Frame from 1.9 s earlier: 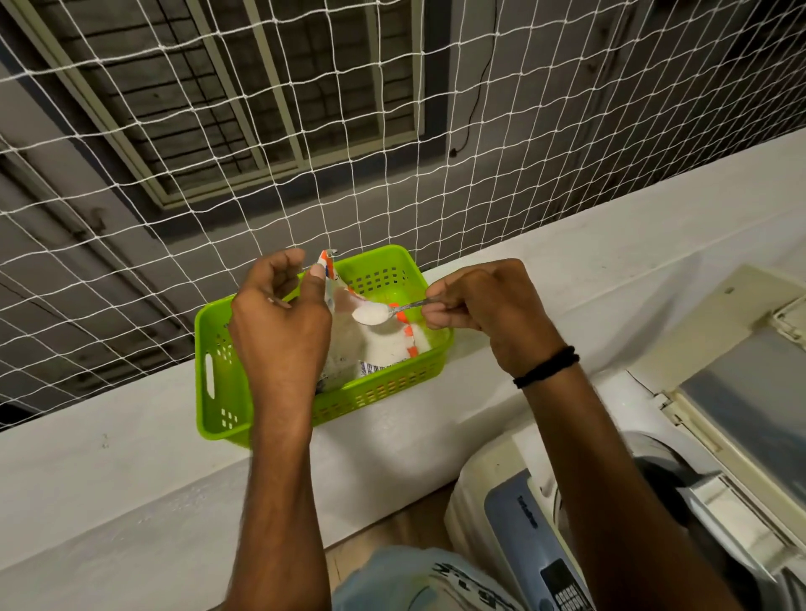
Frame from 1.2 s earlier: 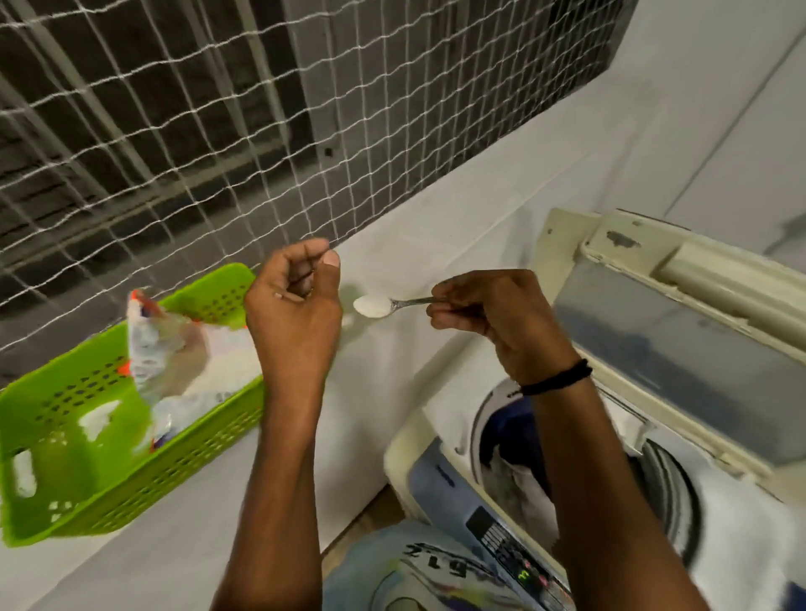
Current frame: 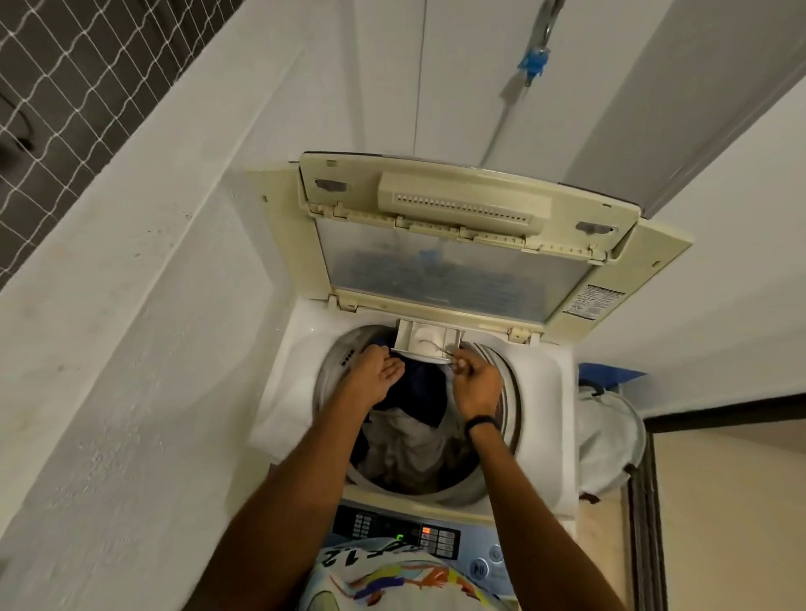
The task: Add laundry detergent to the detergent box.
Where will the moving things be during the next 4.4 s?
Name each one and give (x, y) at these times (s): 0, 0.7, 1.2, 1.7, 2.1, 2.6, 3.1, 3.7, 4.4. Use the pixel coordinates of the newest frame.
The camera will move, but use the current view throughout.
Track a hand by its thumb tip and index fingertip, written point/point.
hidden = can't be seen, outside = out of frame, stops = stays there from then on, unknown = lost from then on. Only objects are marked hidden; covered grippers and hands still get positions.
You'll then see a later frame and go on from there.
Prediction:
small metal spoon: (440, 349) (445, 340) (447, 350) (444, 349) (406, 337) (133, 386) outside outside outside
left hand: (387, 351)/(392, 355) (393, 345)/(406, 354) (392, 348)/(409, 356) (385, 350)/(399, 359) (320, 347)/(330, 345) outside unknown
right hand: (462, 370)/(451, 355) (457, 366)/(451, 344) (468, 377)/(458, 353) (463, 377)/(457, 355) (429, 359)/(424, 347) (210, 387)/(193, 376) outside outside outside

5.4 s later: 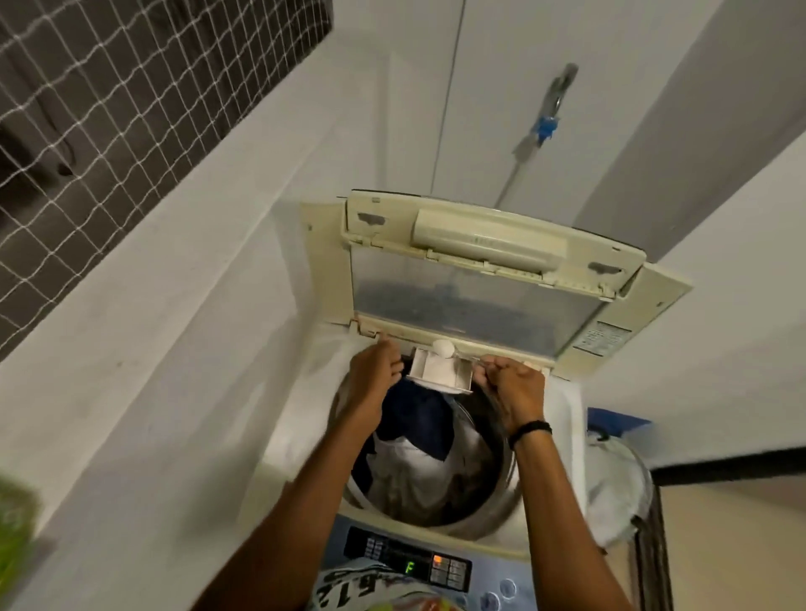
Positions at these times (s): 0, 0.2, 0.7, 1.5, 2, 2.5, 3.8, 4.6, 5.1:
small metal spoon: (462, 355) (465, 367) (459, 366) (90, 396) outside outside hidden hidden hidden
left hand: (393, 339)/(406, 349) (406, 349)/(414, 361) (404, 346)/(410, 365) outside unknown
right hand: (486, 377)/(478, 367) (483, 383)/(477, 372) (476, 392)/(472, 376) (178, 393)/(147, 391) outside outside (474, 392)/(477, 391) (457, 375)/(463, 377) (456, 366)/(453, 373)

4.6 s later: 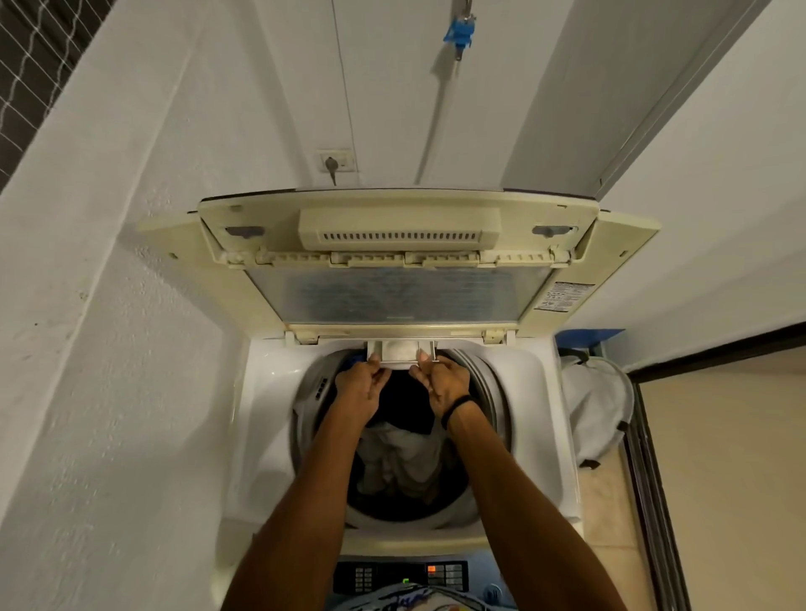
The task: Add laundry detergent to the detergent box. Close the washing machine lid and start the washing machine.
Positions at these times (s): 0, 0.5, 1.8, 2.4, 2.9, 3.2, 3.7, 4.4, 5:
folding washing machine lid: (401, 268) (401, 268) (401, 268) (402, 283) (396, 420) (399, 418) (400, 411) stops
left hand: (380, 362)/(377, 359) (380, 348)/(377, 348) (399, 356)/(388, 362) (364, 202)/(333, 227) (384, 548)/(337, 543) (373, 559)/(360, 531) outside/(327, 534) stops
right hand: (419, 359)/(427, 357) (415, 349)/(414, 356) (410, 368)/(418, 375) (392, 205)/(442, 259) (397, 533)/(439, 571) (418, 542)/(421, 549) outside outside/(473, 610) outside/(500, 606)

